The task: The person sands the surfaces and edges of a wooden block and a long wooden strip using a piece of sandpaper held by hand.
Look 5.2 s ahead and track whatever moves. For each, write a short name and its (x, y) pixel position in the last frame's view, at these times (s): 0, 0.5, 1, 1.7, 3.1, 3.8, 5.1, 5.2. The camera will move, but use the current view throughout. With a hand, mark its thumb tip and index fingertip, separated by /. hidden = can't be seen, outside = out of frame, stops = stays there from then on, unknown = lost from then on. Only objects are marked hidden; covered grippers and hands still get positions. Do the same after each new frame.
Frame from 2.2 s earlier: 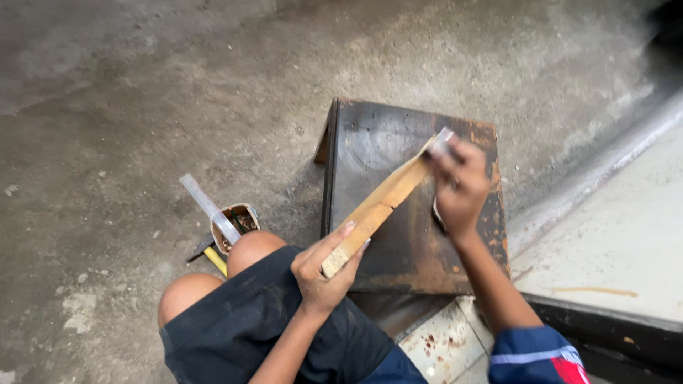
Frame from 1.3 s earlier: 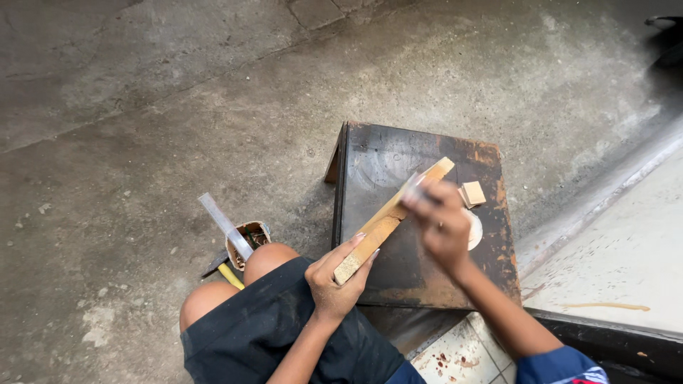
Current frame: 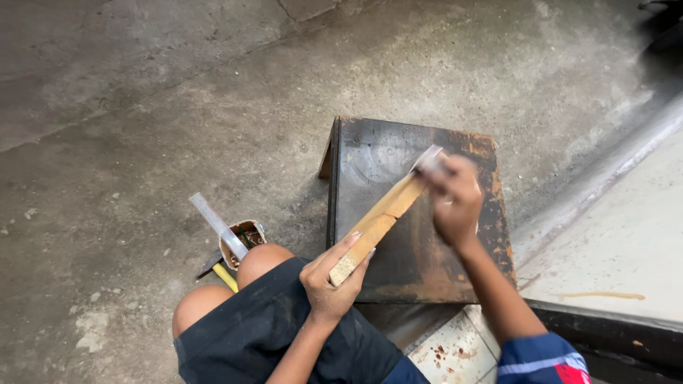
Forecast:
light wooden board: (382, 219) (383, 218) (380, 215) (385, 204) (383, 206) stops
folded dark sandpaper: (430, 163) (410, 198) (411, 182) (358, 249) (364, 235) (352, 252) (425, 170) (444, 152)
right hand: (430, 174)/(423, 166) (398, 210)/(398, 197) (405, 195)/(404, 192) (351, 265)/(348, 259) (353, 245)/(351, 242) (347, 270)/(342, 266) (422, 180)/(420, 181) (435, 161)/(437, 158)

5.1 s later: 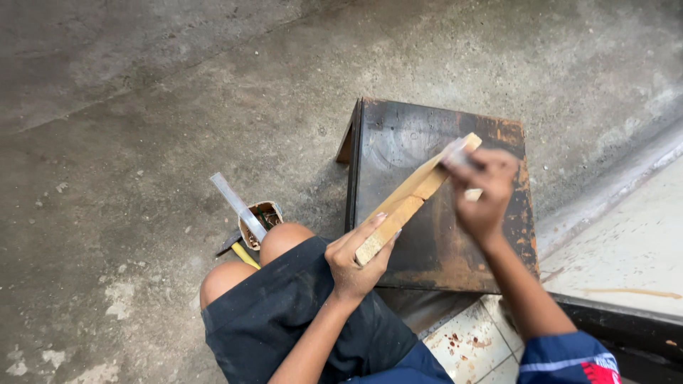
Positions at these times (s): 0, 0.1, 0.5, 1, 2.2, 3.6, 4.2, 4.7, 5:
light wooden board: (411, 199) (411, 195) (406, 199) (405, 199) (400, 180) (412, 207) (452, 168) (443, 171) (447, 174)
folded dark sandpaper: (456, 156) (477, 137) (436, 178) (433, 186) (478, 162) (467, 161) (441, 191) (426, 219) (429, 220)
left hand: (393, 234)/(383, 216) (393, 231)/(382, 215) (392, 230)/(382, 214) (391, 230)/(382, 215) (376, 216)/(361, 206) (376, 245)/(370, 231) (440, 198)/(436, 177) (431, 210)/(425, 176) (441, 218)/(440, 186)
right hand: (451, 166)/(450, 167) (467, 147)/(469, 143) (424, 188)/(423, 183) (413, 193)/(414, 185) (497, 148)/(484, 151) (463, 175)/(446, 154) (432, 204)/(424, 201) (405, 235)/(402, 229) (417, 236)/(415, 233)

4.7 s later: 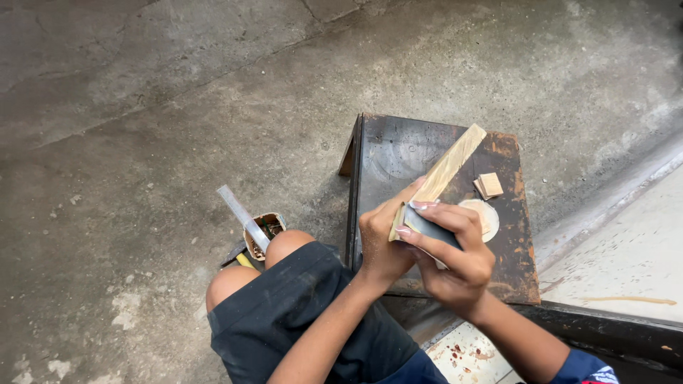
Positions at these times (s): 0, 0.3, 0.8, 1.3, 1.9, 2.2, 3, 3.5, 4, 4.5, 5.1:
light wooden board: (440, 181) (444, 185) (440, 192) (444, 195) (445, 200) (439, 198) (437, 200) (435, 196) (441, 188) (443, 193) (446, 198)
folded dark sandpaper: (425, 225) (428, 227) (453, 211) (503, 145) (496, 154) (483, 166) (477, 187) (464, 187) (456, 211) (502, 140) (505, 150)
left hand: (430, 218)/(423, 186) (440, 225)/(437, 195) (447, 219)/(442, 198) (445, 223)/(441, 198) (449, 227)/(447, 201) (433, 227)/(439, 193) (446, 226)/(444, 201) (435, 228)/(438, 196) (439, 234)/(446, 197) (443, 222)/(442, 198) (440, 229)/(443, 198)
right hand: (406, 240)/(402, 234) (417, 242)/(414, 238) (453, 220)/(440, 219) (496, 150)/(502, 144) (489, 165)/(487, 162) (480, 181)/(473, 179) (476, 191)/(472, 190) (466, 200)/(459, 192) (451, 229)/(446, 219) (497, 148)/(500, 144) (503, 160)/(506, 149)

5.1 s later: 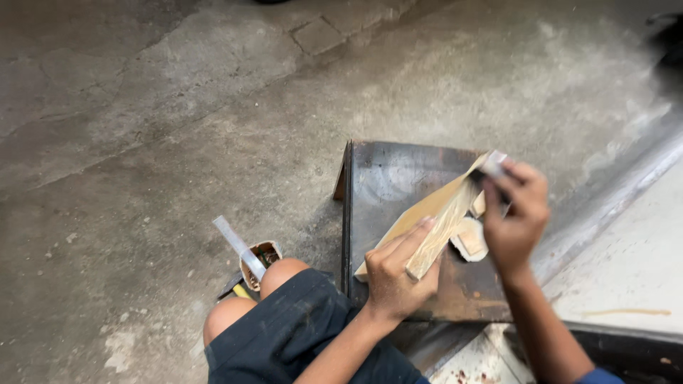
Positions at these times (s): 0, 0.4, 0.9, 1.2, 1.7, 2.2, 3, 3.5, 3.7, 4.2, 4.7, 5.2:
folded dark sandpaper: (489, 170) (438, 222) (489, 173) (480, 179) (426, 267) (488, 176) (448, 218) (448, 215) (479, 175) (428, 266) (487, 172) (429, 238)
right hand: (488, 179)/(489, 169) (447, 235)/(430, 230) (487, 186)/(491, 171) (479, 193)/(478, 184) (420, 290)/(411, 276) (487, 176)/(494, 161) (446, 234)/(444, 224) (455, 229)/(438, 224) (474, 186)/(482, 172) (420, 292)/(411, 274) (484, 177)/(490, 161) (431, 264)/(425, 247)

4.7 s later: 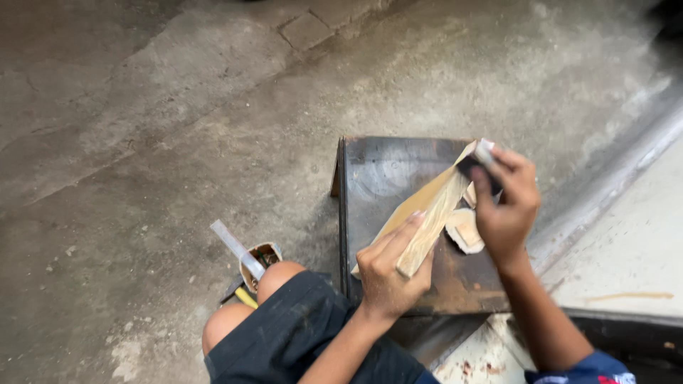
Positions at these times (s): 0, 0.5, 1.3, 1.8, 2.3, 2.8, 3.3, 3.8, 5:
light wooden board: (427, 208) (425, 207) (421, 205) (416, 210) (416, 211) (416, 206) (424, 211) (382, 248) (400, 213)
folded dark sandpaper: (480, 163) (423, 235) (418, 260) (440, 209) (466, 163) (439, 212) (467, 149) (442, 202) (361, 267)
left hand: (425, 243)/(421, 214) (432, 252)/(423, 211) (421, 239)/(420, 214) (428, 256)/(420, 215) (422, 245)/(423, 212) (418, 245)/(418, 211) (417, 242)/(403, 219) (359, 273)/(351, 255) (385, 260)/(372, 245)
right hand: (478, 169)/(483, 152) (427, 261)/(420, 244) (414, 292)/(410, 275) (438, 226)/(436, 214) (464, 175)/(469, 160) (437, 231)/(433, 220) (478, 151)/(454, 149) (455, 203)/(442, 189) (364, 283)/(359, 277)

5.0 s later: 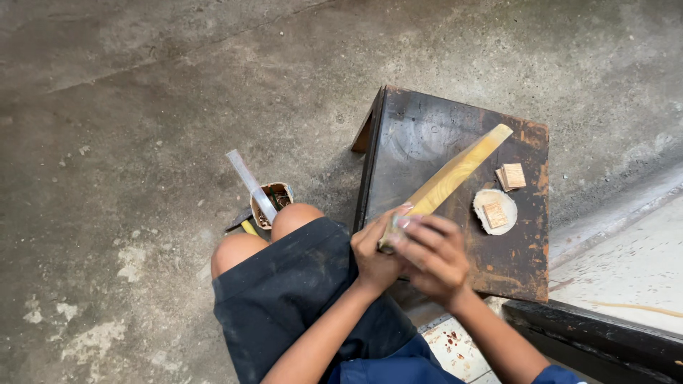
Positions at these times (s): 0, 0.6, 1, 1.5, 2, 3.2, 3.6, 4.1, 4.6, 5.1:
light wooden board: (446, 183) (452, 189) (444, 198) (452, 189) (444, 197) (447, 202) (444, 204) (444, 204) (453, 201) (448, 198)
folded dark sandpaper: (395, 230) (420, 218) (475, 173) (401, 236) (483, 156) (502, 130) (473, 159) (495, 138) (515, 134) (481, 153)
right hand: (395, 247)/(391, 240) (427, 231)/(424, 228) (472, 175)/(472, 171) (419, 258)/(399, 248) (481, 165)/(477, 171) (495, 142)/(499, 129) (466, 168)/(468, 157) (489, 152)/(487, 143) (510, 145)/(512, 138) (483, 165)/(470, 163)

